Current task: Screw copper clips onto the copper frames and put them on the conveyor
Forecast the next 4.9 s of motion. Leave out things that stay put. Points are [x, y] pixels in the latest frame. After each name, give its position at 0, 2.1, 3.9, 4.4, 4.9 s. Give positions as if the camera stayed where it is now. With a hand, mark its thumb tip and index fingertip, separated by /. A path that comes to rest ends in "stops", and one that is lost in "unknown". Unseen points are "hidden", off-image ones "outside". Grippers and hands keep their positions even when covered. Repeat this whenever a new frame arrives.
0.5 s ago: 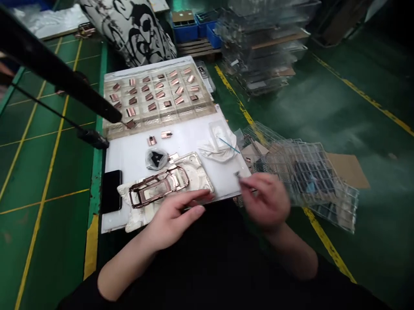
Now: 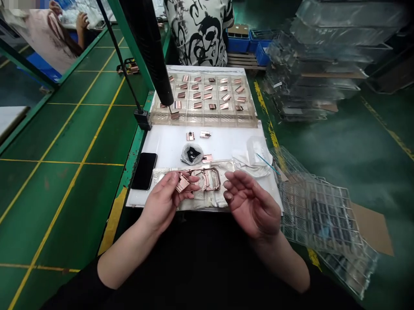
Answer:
copper car body frame: [199, 181] [190, 182] stops
copper clip: [183, 183] [207, 171] hidden hidden hidden
copper clip: [228, 197] hidden hidden [215, 208] [204, 218]
left hand: [182, 171]/[189, 175] [197, 167]/[198, 173] [176, 180]/[179, 171] [214, 213]/[209, 221] [200, 227]/[187, 235]
right hand: [250, 184]/[237, 175] [212, 185]/[208, 174] [185, 125]/[186, 123] [220, 207]/[221, 212] [200, 234]/[197, 222]

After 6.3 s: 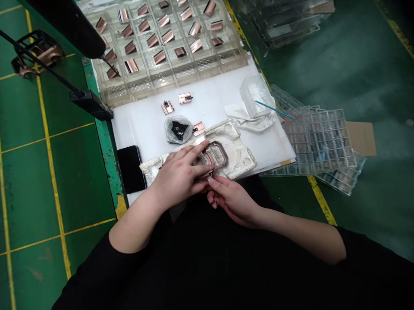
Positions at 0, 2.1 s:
copper car body frame: [208, 158] [177, 223]
black electric screwdriver: [78, 26] [246, 95]
left hand: [206, 181]/[212, 167] [183, 127]/[179, 130]
right hand: [207, 178]/[205, 185] [239, 179]/[205, 125]

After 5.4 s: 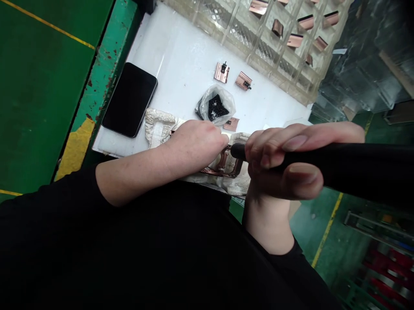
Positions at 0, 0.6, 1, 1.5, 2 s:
copper car body frame: [220, 161] [220, 160] [214, 157] [201, 150] [201, 150]
black electric screwdriver: [330, 168] [316, 162] [396, 217] outside [400, 258]
left hand: [214, 144]/[212, 149] [215, 143]/[214, 148] [214, 142]/[214, 145] [220, 110]/[208, 111] [220, 103]/[213, 98]
right hand: [307, 166]/[284, 150] [302, 155]/[289, 151] unknown

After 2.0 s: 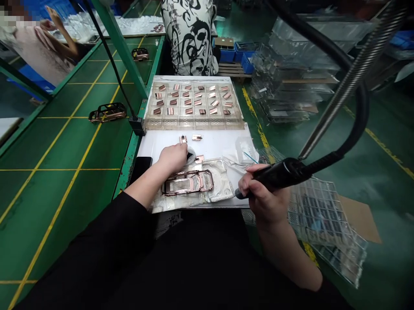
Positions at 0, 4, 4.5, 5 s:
black electric screwdriver: [272, 178] hidden hidden [208, 170]
left hand: [187, 153]/[185, 152] [201, 188]/[203, 191] [200, 189]/[204, 192] [203, 195]/[199, 197]

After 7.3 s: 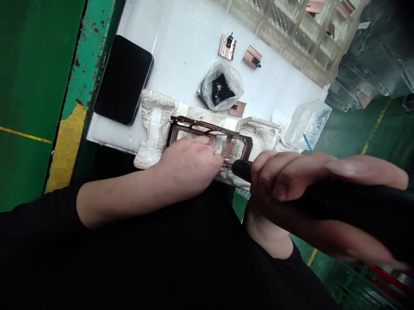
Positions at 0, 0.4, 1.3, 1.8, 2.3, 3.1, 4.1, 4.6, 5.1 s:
copper car body frame: [210, 140] [210, 141] [208, 141] [236, 129] [296, 193] [305, 185] [259, 200] [247, 198] [258, 222]
black electric screwdriver: [330, 198] [334, 228] [411, 215] hidden hidden hidden hidden hidden hidden
left hand: [221, 168]/[208, 169] [219, 167]/[208, 170] [219, 167]/[207, 164] [223, 170]/[211, 166] [335, 302]/[300, 241] [285, 193]/[274, 166] [250, 207]/[237, 184] [249, 199]/[246, 173] [260, 222]/[254, 180]
right hand: [363, 277]/[282, 183] [299, 260]/[278, 204] [340, 224]/[319, 171] [307, 186]/[292, 169] [300, 202]/[249, 194] [281, 247]/[318, 192] [266, 295]/[244, 229] [278, 237]/[236, 201] [313, 238]/[260, 222]

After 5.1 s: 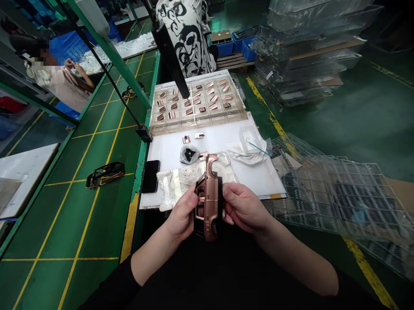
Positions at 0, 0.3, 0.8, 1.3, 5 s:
copper car body frame: [208, 198] [211, 199] [209, 192] [208, 190] [160, 189]
left hand: [197, 192]/[211, 183] [201, 194]/[214, 181] [199, 188]/[211, 178] [198, 187]/[206, 175] [147, 185]/[164, 182]
right hand: [222, 188]/[213, 199] [223, 193]/[213, 195] [223, 181]/[212, 192] [220, 208]/[210, 208] [252, 163]/[254, 176]

